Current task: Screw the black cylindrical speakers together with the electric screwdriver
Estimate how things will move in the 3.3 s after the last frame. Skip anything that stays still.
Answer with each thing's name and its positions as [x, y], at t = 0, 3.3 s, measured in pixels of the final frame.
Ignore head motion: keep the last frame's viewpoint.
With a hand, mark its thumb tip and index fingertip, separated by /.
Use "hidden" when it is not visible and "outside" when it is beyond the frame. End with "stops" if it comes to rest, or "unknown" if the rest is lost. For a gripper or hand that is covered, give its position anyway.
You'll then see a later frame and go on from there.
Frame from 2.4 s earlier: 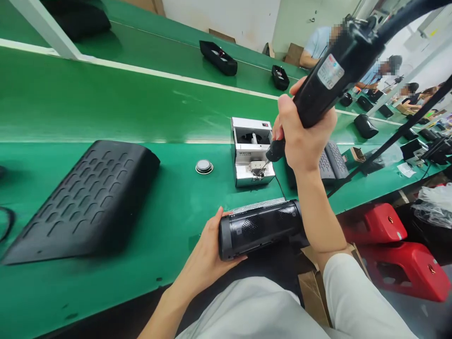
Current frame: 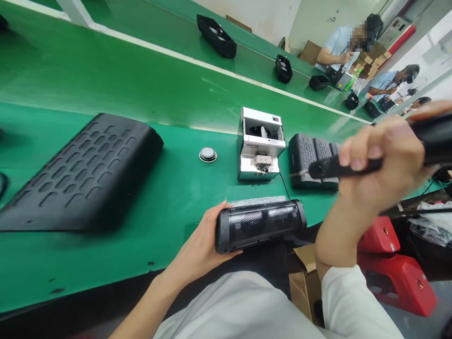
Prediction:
black electric screwdriver: [403, 149] outside
right hand: [376, 121]/[418, 116] [413, 120]/[416, 112]

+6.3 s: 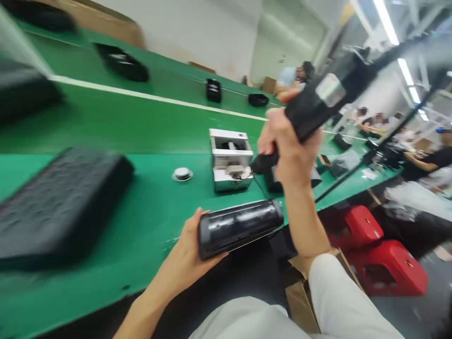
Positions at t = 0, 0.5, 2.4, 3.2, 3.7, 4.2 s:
black electric screwdriver: hidden [262, 104] [273, 203] [268, 99] [279, 113] [334, 194]
left hand: [218, 247]/[199, 209] [218, 251]/[196, 208] [233, 253]/[210, 207] [221, 251]/[198, 207] [221, 251]/[195, 207] [222, 249]/[192, 207]

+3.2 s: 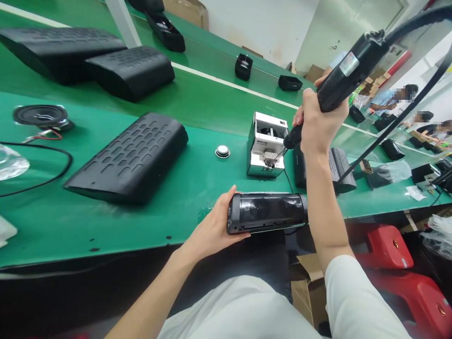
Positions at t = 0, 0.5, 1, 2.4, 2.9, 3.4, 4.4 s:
black electric screwdriver: [337, 87] [352, 104] [412, 219] hidden outside [332, 91] outside
right hand: [307, 71]/[314, 89] [317, 98]/[330, 100] [422, 191]/[440, 187] unknown

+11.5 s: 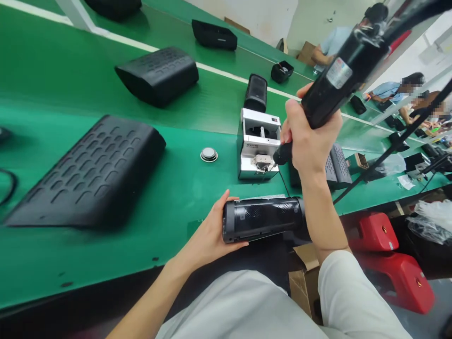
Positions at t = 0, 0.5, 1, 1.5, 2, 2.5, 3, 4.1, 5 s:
black electric screwdriver: [329, 91] [317, 111] [249, 136] [234, 135] [386, 83] [343, 82] [358, 99] [378, 117] [338, 90]
black cylindrical speaker: [263, 218] [266, 217] [258, 222] [250, 226] [264, 219] stops
right hand: [289, 88]/[295, 97] [276, 87]/[290, 78] [174, 147]/[221, 147] [197, 164]/[218, 156] [338, 63]/[326, 84] [295, 78]/[301, 90] [334, 71]/[324, 88] [372, 65]/[383, 63] [308, 70]/[312, 88]

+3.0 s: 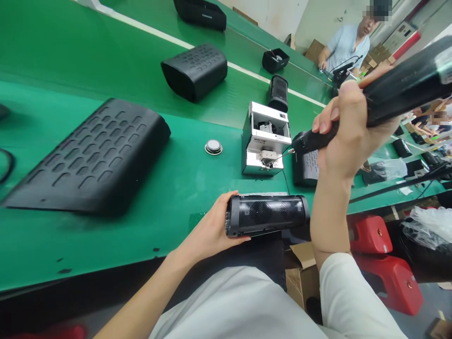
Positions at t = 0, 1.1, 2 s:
black electric screwdriver: [381, 99] [395, 119] [358, 89]
right hand: [362, 67]/[344, 85] [394, 65]/[406, 64] [331, 66]/[330, 85]

